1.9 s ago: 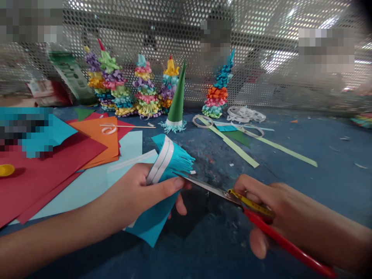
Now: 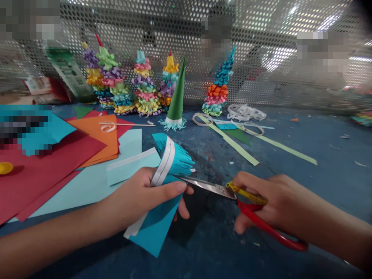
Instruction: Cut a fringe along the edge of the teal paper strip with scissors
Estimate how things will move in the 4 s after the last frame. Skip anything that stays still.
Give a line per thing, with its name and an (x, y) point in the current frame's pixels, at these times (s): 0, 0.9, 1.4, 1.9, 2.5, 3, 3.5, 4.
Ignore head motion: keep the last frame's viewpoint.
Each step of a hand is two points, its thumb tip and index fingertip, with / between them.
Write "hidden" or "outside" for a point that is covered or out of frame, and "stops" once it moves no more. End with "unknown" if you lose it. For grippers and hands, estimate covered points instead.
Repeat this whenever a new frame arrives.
teal paper strip with white tape: (165, 181) (162, 174) (163, 175) (164, 181) (165, 177) (162, 166) (164, 168) (165, 171)
scissors with red and yellow handles: (236, 196) (240, 203) (239, 206) (239, 208) (237, 203) (239, 199) (237, 201) (237, 197)
left hand: (193, 183)/(190, 196) (191, 182)/(180, 190) (192, 187)/(183, 192) (190, 188)/(189, 195) (193, 188)/(187, 199) (183, 170)/(181, 180) (182, 174)/(181, 188) (186, 179)/(182, 195)
right hand: (231, 214)/(238, 204) (237, 222)/(243, 210) (247, 224)/(236, 212) (245, 231)/(236, 210) (245, 224)/(232, 210) (230, 220)/(239, 207) (223, 219)/(237, 208) (226, 221)/(238, 204)

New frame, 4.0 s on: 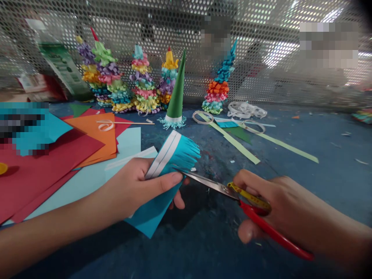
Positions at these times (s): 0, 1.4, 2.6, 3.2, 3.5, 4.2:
scissors with red and yellow handles: (239, 197) (239, 201) (236, 203) (237, 205) stops
left hand: (187, 180)/(183, 196) (185, 175)/(182, 185) (183, 175)/(183, 186) (197, 183)/(189, 195) (190, 178)/(187, 191) (180, 174)/(180, 195)
right hand: (227, 221)/(239, 204) (231, 228)/(240, 207) (241, 219)/(238, 212) (246, 217)/(237, 214) (245, 222)/(240, 210) (237, 231)/(237, 208)

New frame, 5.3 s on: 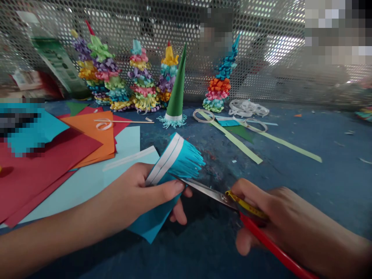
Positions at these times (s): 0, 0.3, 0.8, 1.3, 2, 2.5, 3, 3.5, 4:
teal paper strip with white tape: (166, 178) (166, 177) (163, 167) (163, 167) (164, 171) (164, 174) (163, 167) (164, 173) (165, 175)
left hand: (193, 193)/(187, 200) (193, 185)/(188, 195) (177, 171)/(172, 192) (176, 173)/(173, 196) (182, 178)/(177, 200) (188, 180)/(184, 197) (180, 175)/(175, 203) (180, 179)/(175, 211) (182, 183)/(175, 212)
right hand: (243, 221)/(239, 219) (245, 224)/(238, 214) (231, 242)/(243, 216) (237, 243)/(242, 220) (244, 240)/(242, 216) (243, 229)/(240, 212) (218, 248)/(244, 219) (232, 235)/(245, 220) (250, 245)/(244, 220)

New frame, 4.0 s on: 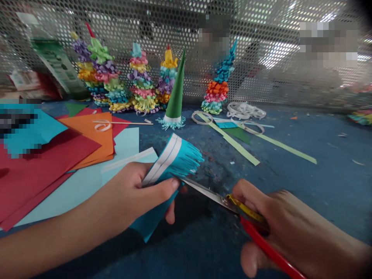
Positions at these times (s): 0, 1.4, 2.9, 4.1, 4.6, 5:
left hand: (181, 184)/(174, 213) (182, 179)/(171, 207) (184, 183)/(171, 217) (178, 180)/(170, 216) (185, 188)/(167, 223) (189, 186)/(167, 228)
right hand: (248, 246)/(242, 221) (233, 240)/(243, 222) (248, 232)/(239, 221) (239, 237)/(239, 222) (254, 239)/(240, 221) (250, 230)/(237, 219)

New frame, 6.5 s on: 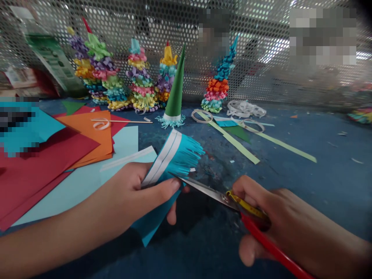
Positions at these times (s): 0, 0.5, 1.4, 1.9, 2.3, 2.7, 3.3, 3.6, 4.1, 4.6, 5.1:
teal paper strip with white tape: (164, 176) (164, 174) (163, 170) (165, 177) (163, 170) (164, 167) (165, 171) (166, 179) (164, 168) stops
left hand: (180, 184)/(172, 216) (187, 182)/(175, 207) (179, 181)/(167, 214) (185, 184)/(168, 220) (179, 178)/(168, 209) (181, 175)/(177, 201) (184, 182)/(172, 210) (195, 199)/(182, 217) (186, 180)/(173, 208) (181, 178)/(176, 197) (181, 178)/(172, 210)
right hand: (238, 238)/(240, 216) (231, 235)/(241, 216) (236, 226)/(239, 217) (236, 228)/(239, 216) (241, 235)/(242, 215) (244, 228)/(237, 213) (243, 230)/(245, 217) (241, 227)/(239, 217) (232, 224)/(242, 217) (226, 238)/(242, 218) (231, 229)/(240, 218)

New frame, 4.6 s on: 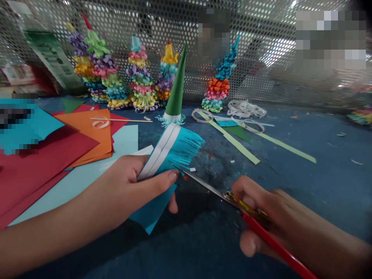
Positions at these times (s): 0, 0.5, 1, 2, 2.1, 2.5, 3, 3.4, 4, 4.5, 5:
teal paper strip with white tape: (163, 167) (163, 169) (164, 170) (163, 167) (163, 168) (162, 169) (163, 176) (160, 168) (158, 164) (159, 172) (159, 174)
scissors with red and yellow handles: (241, 208) (240, 210) (242, 212) (240, 212) (239, 212) (240, 209) (242, 214) (244, 216) (239, 214) stops
left hand: (182, 178)/(176, 197) (182, 178)/(172, 210) (187, 184)/(171, 212) (175, 180)/(166, 213) (174, 180)/(167, 213) (177, 180)/(167, 215) (185, 190)/(172, 229) (175, 179)/(168, 213) (172, 175)/(162, 213) (175, 180)/(164, 220) (178, 185)/(161, 228)
right hand: (226, 239)/(243, 219) (231, 229)/(241, 219) (239, 236)/(242, 218) (214, 242)/(239, 219) (214, 243)/(240, 218) (244, 232)/(241, 217) (247, 234)/(243, 224) (220, 239)/(243, 221) (219, 250)/(241, 218) (219, 245)/(244, 221) (240, 252)/(244, 222)

